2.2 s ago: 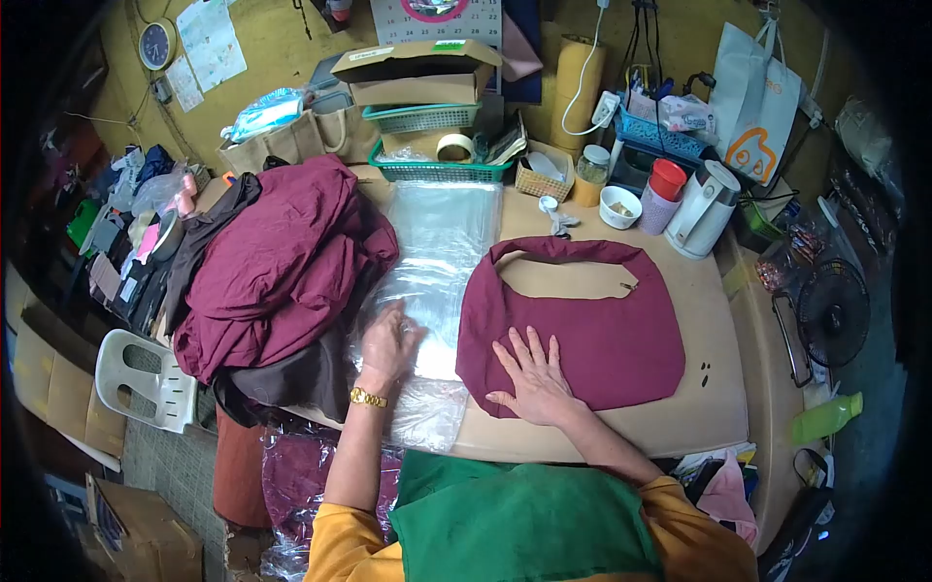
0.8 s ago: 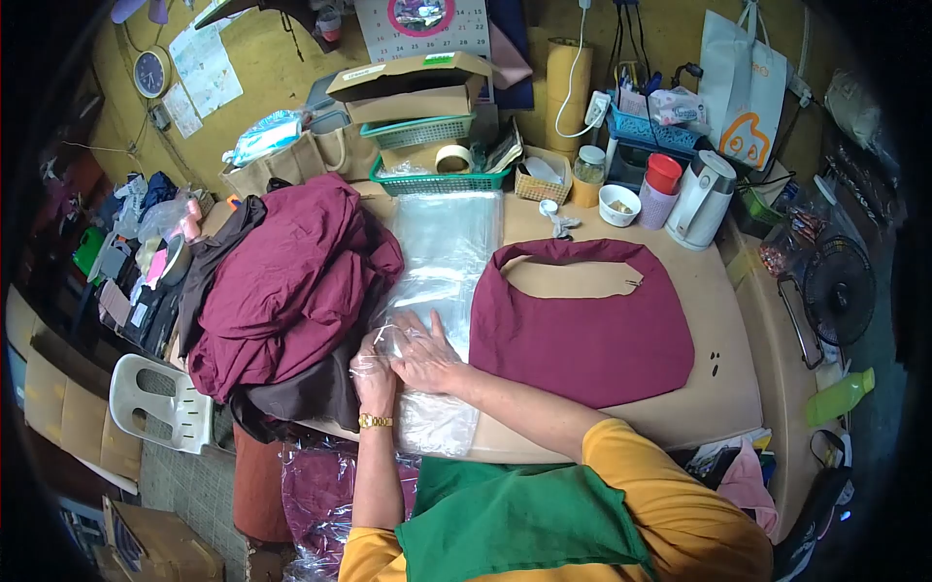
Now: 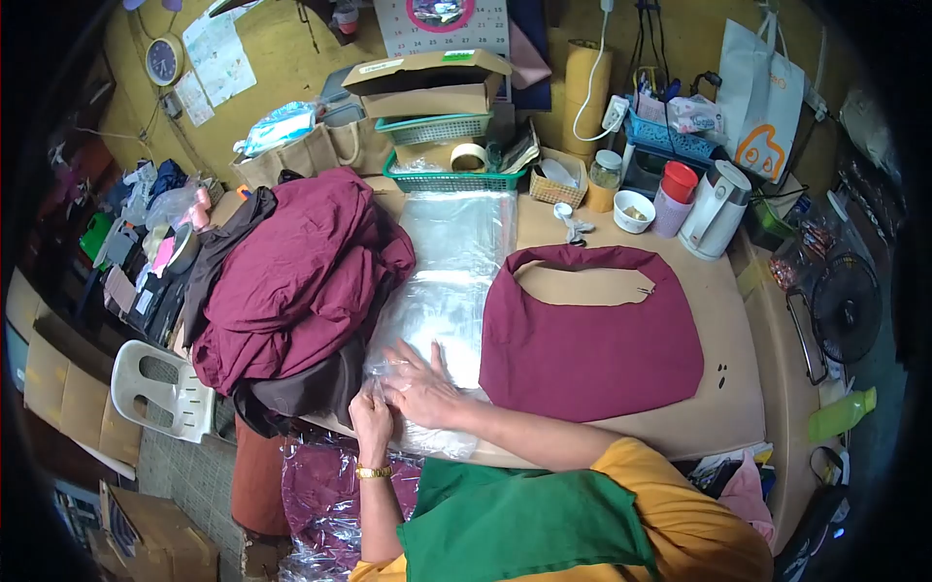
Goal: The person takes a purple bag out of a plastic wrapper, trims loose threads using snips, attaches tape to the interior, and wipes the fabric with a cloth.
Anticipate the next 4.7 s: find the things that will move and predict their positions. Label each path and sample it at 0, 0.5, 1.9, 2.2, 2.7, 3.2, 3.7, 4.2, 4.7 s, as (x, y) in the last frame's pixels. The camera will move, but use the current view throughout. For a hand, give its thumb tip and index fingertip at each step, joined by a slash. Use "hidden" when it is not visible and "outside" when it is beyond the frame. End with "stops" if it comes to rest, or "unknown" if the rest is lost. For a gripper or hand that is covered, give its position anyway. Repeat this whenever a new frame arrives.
purple fabric shoulder bag: (593, 339) (593, 339) (593, 339) (593, 339) (593, 339) (552, 359) (565, 357) stops
clear plastic bag: (434, 335) (424, 348) (335, 409) (187, 518) (503, 418) (495, 435) (523, 421) (565, 430) (548, 423)
left hand: (374, 389)/(381, 388) (268, 435)/(286, 442) (186, 477)/(192, 478) (154, 534)/(145, 537) (579, 416)/(584, 380) (539, 379)/(524, 331) (567, 365)/(558, 366) (534, 457)/(522, 459) (480, 388)/(481, 392)
right hand: (392, 393)/(380, 368) (397, 375)/(396, 367) (393, 373)/(381, 357) (381, 444)/(371, 427) (609, 357)/(598, 364) (557, 387)/(559, 382) (604, 349)/(596, 361) (697, 311)/(689, 324) (710, 330)/(703, 352)

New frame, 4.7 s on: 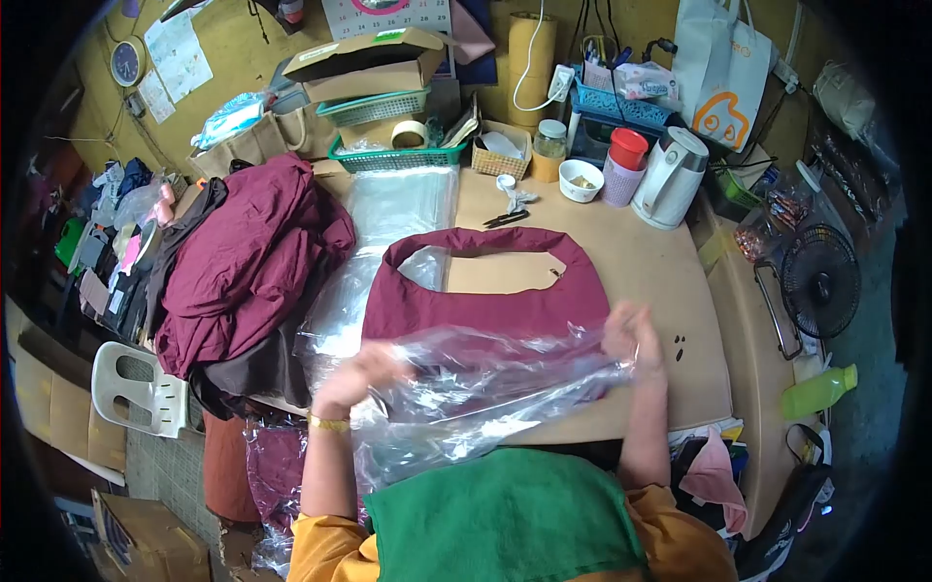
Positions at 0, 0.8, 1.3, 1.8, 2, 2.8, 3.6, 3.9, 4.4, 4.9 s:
purple fabric shoulder bag: (485, 326) (485, 326) (485, 326) (485, 326) (485, 326) (485, 326) (527, 312) (525, 310) (536, 339) (466, 326)
clear plastic bag: (481, 396) (444, 379) (434, 381) (449, 376) (475, 368) (490, 374) (421, 237) (450, 232) (459, 294) (356, 321)
left hand: (401, 359)/(405, 364) (331, 311)/(347, 318) (308, 321)/(321, 346) (282, 339)/(324, 356) (366, 401)/(378, 394) (345, 416)/(374, 364) (488, 320)/(458, 274) (509, 332)/(480, 287) (501, 433)/(502, 377) (296, 367)/(299, 364)
right hand: (654, 297)/(646, 321) (560, 399)/(570, 397) (588, 347)/(568, 363) (600, 332)/(586, 357) (636, 301)/(623, 335) (654, 344)/(608, 324) (543, 365)/(560, 323) (613, 393)/(590, 368) (539, 308)/(526, 304) (452, 308)/(448, 296)

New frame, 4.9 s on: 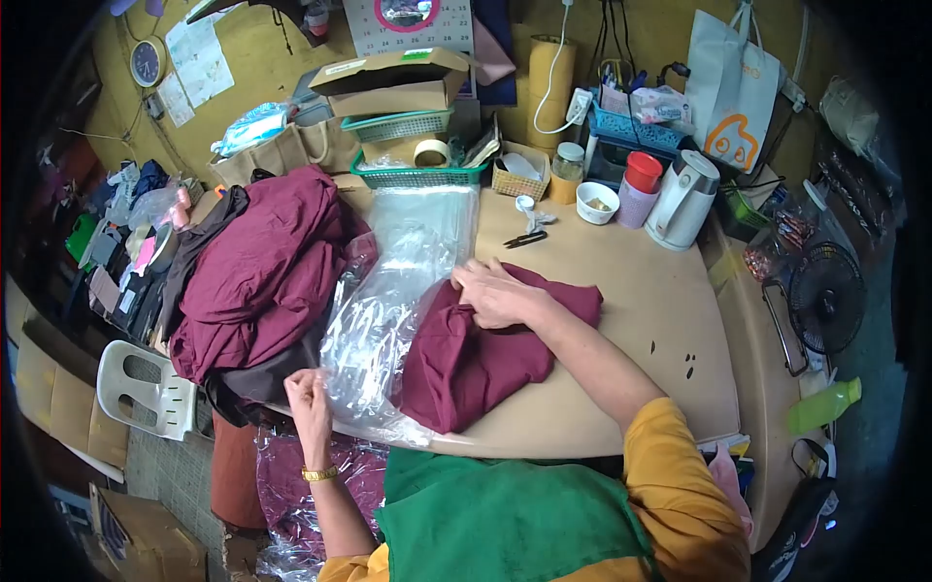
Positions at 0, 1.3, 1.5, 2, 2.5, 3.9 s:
purple fabric shoulder bag: (488, 343) (473, 292) (474, 274) (603, 294) (594, 313) (567, 341)
clear plastic bag: (379, 335) (462, 285) (466, 251) (607, 324) (602, 343) (589, 352)
left hand: (317, 378)/(320, 375) (499, 391)/(520, 378) (433, 336)/(422, 312) (546, 430)/(551, 376) (565, 475)/(594, 430) (512, 436)/(527, 394)
right hand: (474, 325)/(470, 314) (493, 271)/(499, 251) (501, 255)/(513, 237) (615, 264)/(620, 251) (559, 293)/(581, 264) (508, 294)/(520, 263)

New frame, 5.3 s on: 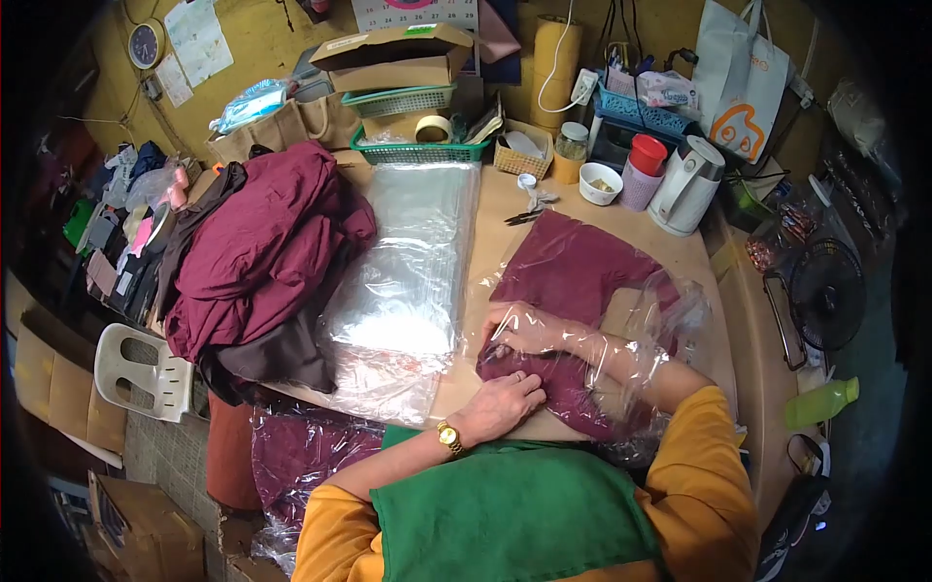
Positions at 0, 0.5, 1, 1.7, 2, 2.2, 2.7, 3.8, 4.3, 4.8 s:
purple fabric shoulder bag: (571, 317) (518, 324) (528, 339) (512, 345) (492, 334) (483, 341) (462, 304) (449, 315) stops
clear plastic bag: (590, 327) (545, 332) (548, 341) (535, 349) (520, 336) (512, 341) (521, 310) (492, 316) (507, 324) (500, 324)
left hand: (536, 403)/(538, 397) (548, 423)/(555, 402) (453, 377)/(433, 372) (424, 289)/(436, 291) (424, 252)/(426, 253) (411, 229)/(419, 252) (389, 199)/(378, 195) unknown
right hand: (500, 345)/(491, 340) (453, 392)/(432, 362) (471, 294)/(478, 251) (442, 353)/(423, 294) (547, 363)/(527, 328) (628, 376)/(601, 357) (671, 383)/(662, 393) (562, 256)/(566, 248) (651, 305)/(656, 289) (613, 281)/(616, 297)

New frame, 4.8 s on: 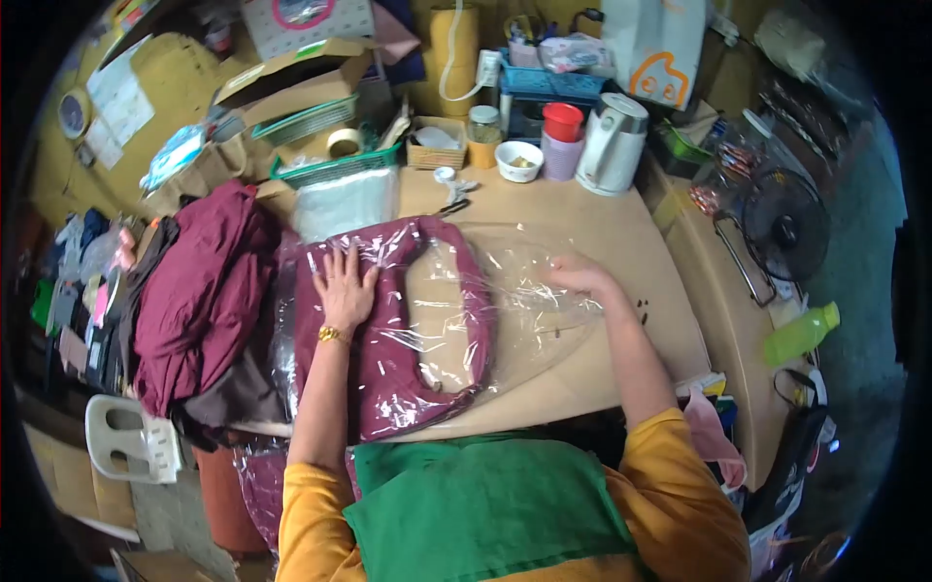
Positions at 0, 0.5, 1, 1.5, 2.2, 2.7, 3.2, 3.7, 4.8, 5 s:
purple fabric shoulder bag: (386, 327) (422, 288) (332, 283) (356, 348) (356, 348) (361, 345) (364, 352) stops
clear plastic bag: (437, 323) (420, 231) (416, 243) (403, 341) (412, 331) (400, 323) (401, 328) (383, 351) stops
left hand: (374, 269)/(351, 244) (332, 314)/(322, 297) (278, 328)/(260, 302) (451, 289)/(451, 278) (296, 282)/(279, 277) (212, 251)/(224, 252) (211, 258)/(225, 255) (462, 305)/(440, 222) (449, 315)/(457, 301) (453, 312)/(448, 306)
right hand: (543, 257)/(552, 272) (357, 60)/(361, 54) (649, 55)/(642, 58) (468, 289)/(464, 294) (579, 293)/(584, 281) (583, 259)/(586, 254) (642, 236)/(633, 233) (449, 291)/(446, 294) (476, 275)/(436, 274) (465, 282)/(455, 267)

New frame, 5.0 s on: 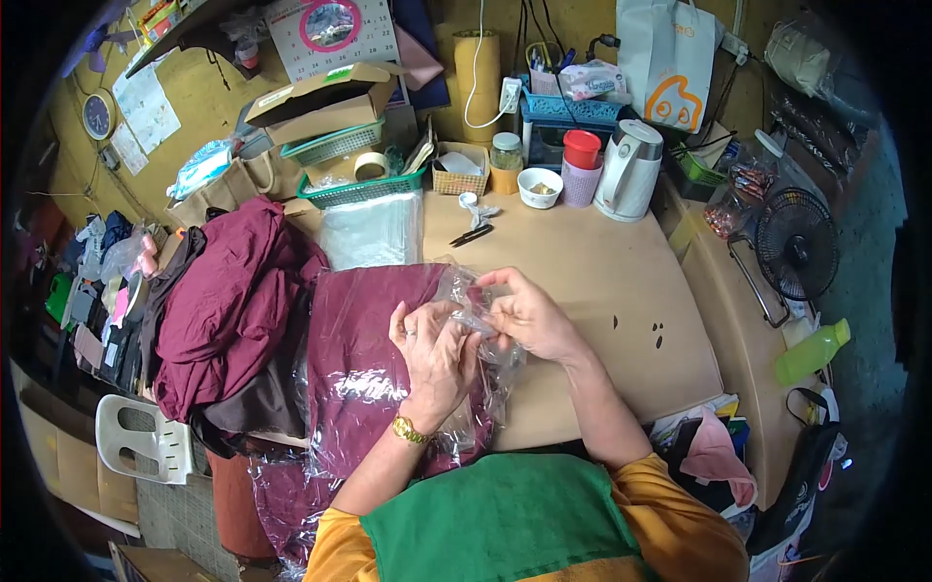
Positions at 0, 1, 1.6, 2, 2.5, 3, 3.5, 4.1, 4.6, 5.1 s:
clear plastic bag: (411, 367) (404, 365) (403, 364) (404, 363) (403, 365) (404, 366) (407, 364) (412, 360) (444, 349) (456, 347)
left hand: (477, 334)/(472, 328) (497, 370)/(463, 321) (470, 346)/(473, 342) (475, 345)/(473, 347) (485, 358)/(484, 347) (487, 362)/(481, 349) (496, 366)/(506, 341) (477, 345)/(478, 341) (409, 365)/(384, 334) (408, 364)/(384, 333)
right hand: (489, 306)/(479, 291) (492, 317)/(475, 316) (492, 350)/(485, 341) (503, 345)/(515, 345) (492, 338)/(496, 332) (503, 355)/(504, 352) (505, 348)/(504, 360) (535, 296)/(535, 299) (538, 332)/(548, 306) (592, 326)/(589, 310)

